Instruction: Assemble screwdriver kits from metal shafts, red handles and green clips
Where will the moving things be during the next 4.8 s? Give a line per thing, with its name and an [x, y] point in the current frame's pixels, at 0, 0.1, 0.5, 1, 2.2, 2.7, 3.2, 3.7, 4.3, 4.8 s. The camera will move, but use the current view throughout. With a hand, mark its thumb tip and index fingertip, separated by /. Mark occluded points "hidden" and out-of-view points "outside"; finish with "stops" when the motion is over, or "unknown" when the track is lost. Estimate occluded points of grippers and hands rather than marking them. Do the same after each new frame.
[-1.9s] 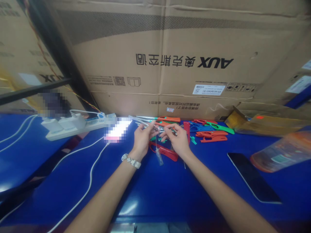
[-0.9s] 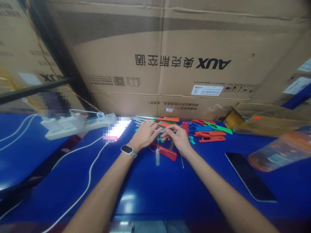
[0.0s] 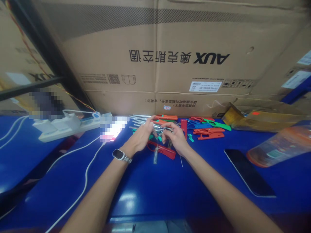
red plastic handle: [165, 151] [165, 151] [165, 151] [165, 151] [165, 151] [165, 151] [159, 151] stops
clear plastic tool body with thin stem: [156, 156] [156, 156] [155, 156] [156, 157] [159, 162] stops
silver metal shaft: hidden hidden hidden [129, 135] [128, 142] stops
left hand: [154, 123]/[157, 116] [154, 124]/[158, 117] [154, 131]/[161, 121] [147, 136]/[152, 140] [155, 144]/[150, 149] [154, 147]/[154, 146] [150, 146]/[152, 146] [154, 147]/[155, 145] [156, 150]/[157, 153] [156, 152]/[157, 152]
right hand: [162, 130]/[163, 127] [161, 130]/[162, 127] [160, 130]/[161, 128] [160, 136]/[162, 132] [162, 150]/[160, 149] [160, 149]/[159, 148] [158, 152]/[160, 153] [159, 154]/[160, 154] [162, 156]/[158, 154] [162, 158]/[159, 151]

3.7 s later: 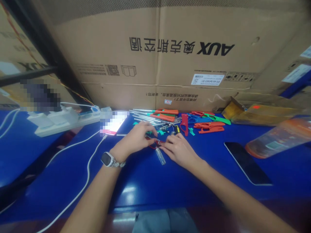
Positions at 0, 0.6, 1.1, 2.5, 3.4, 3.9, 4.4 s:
left hand: [155, 140]/[156, 138] [158, 143]/[159, 147] [158, 145]/[158, 146] [156, 145]/[156, 146] [158, 147]/[158, 147] [159, 148]/[155, 153] [154, 150]/[154, 154]
right hand: [161, 147]/[161, 147] [164, 149]/[159, 147] [164, 151]/[160, 145] [166, 154]/[159, 146] stops

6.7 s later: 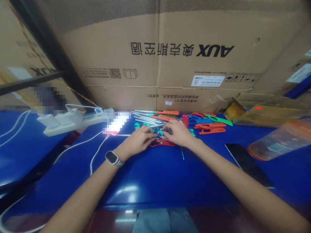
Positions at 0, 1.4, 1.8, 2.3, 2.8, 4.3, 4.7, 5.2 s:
green plastic clip: hidden [156, 131] [150, 143] [154, 143] [154, 142] [154, 140] stops
left hand: [154, 139]/[159, 138] [154, 133]/[154, 130] [152, 140]/[151, 142] [155, 139]/[155, 142] [149, 142]/[155, 142] [151, 139]/[154, 141] [150, 138]/[155, 140] [152, 138]/[158, 140]
right hand: [164, 133]/[163, 132] [157, 135]/[157, 136] [161, 146]/[160, 144] [161, 144]/[159, 144] [163, 144]/[160, 144] stops

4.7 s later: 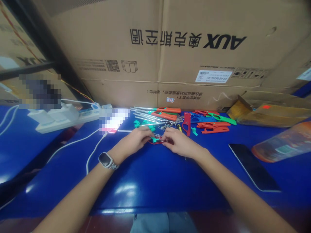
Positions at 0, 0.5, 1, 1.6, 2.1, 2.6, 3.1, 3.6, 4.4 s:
red plastic handle: [160, 141] [160, 141] [158, 141] [153, 140] [156, 141] [157, 142] [159, 140] [162, 141] [164, 142]
green plastic clip: [155, 140] [157, 140] [158, 139] [159, 139] [162, 138] stops
left hand: [150, 137]/[155, 139] [152, 137]/[158, 138] [149, 138]/[155, 137] [153, 145]/[152, 139] [153, 141]/[151, 143] [151, 141]/[153, 140] [156, 140]/[154, 138] [157, 139]/[158, 136] [159, 136]/[158, 139]
right hand: [164, 143]/[163, 143] [164, 143]/[163, 142] [156, 140]/[158, 139] [157, 139]/[158, 140] [160, 139]/[158, 139] [161, 140]/[161, 142] [162, 140]/[162, 140] [168, 142]/[164, 137] [170, 143]/[170, 143]

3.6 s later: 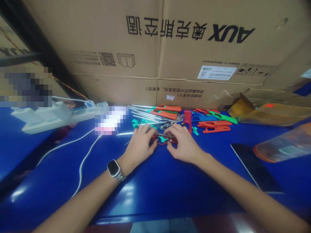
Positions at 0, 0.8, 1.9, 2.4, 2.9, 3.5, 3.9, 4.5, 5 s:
red plastic handle: [162, 141] [163, 143] [163, 144] [164, 143] [166, 143] [169, 141] [169, 140] [166, 141] [164, 140]
left hand: [157, 139]/[157, 136] [158, 137]/[158, 139] [159, 139]/[159, 142] [154, 145]/[159, 144] [161, 150]/[166, 145] [161, 148]/[161, 148] [163, 148]/[167, 143] [157, 145]/[159, 145] [143, 129]/[146, 129]
right hand: [169, 143]/[164, 137] [171, 144]/[171, 144] [171, 144]/[170, 144] [170, 145]/[171, 144] [170, 144]/[170, 145] [174, 138]/[173, 138] [178, 142]/[170, 138] [173, 142]/[166, 138] [167, 126]/[163, 128]

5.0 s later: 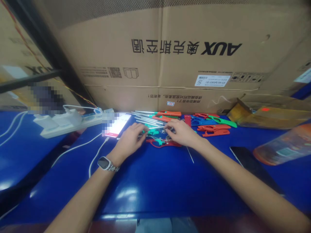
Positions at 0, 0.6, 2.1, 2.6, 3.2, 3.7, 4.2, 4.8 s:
red plastic handle: [165, 144] [165, 144] [156, 145] stops
small black and silver part: hidden hidden [152, 140] [147, 140] [142, 141] [146, 143] stops
left hand: [146, 133]/[148, 133] [145, 134]/[149, 134] [151, 140]/[152, 138] [151, 137]/[153, 133] [145, 143]/[149, 140] [146, 142]/[150, 144] [144, 142]/[147, 145] [146, 143]/[148, 147]
right hand: [168, 130]/[164, 132] [169, 131]/[167, 132] [155, 143]/[154, 141] [155, 143]/[154, 141] [155, 143]/[155, 141] [155, 143]/[154, 141] [154, 143]/[153, 141] [155, 142]/[151, 142]

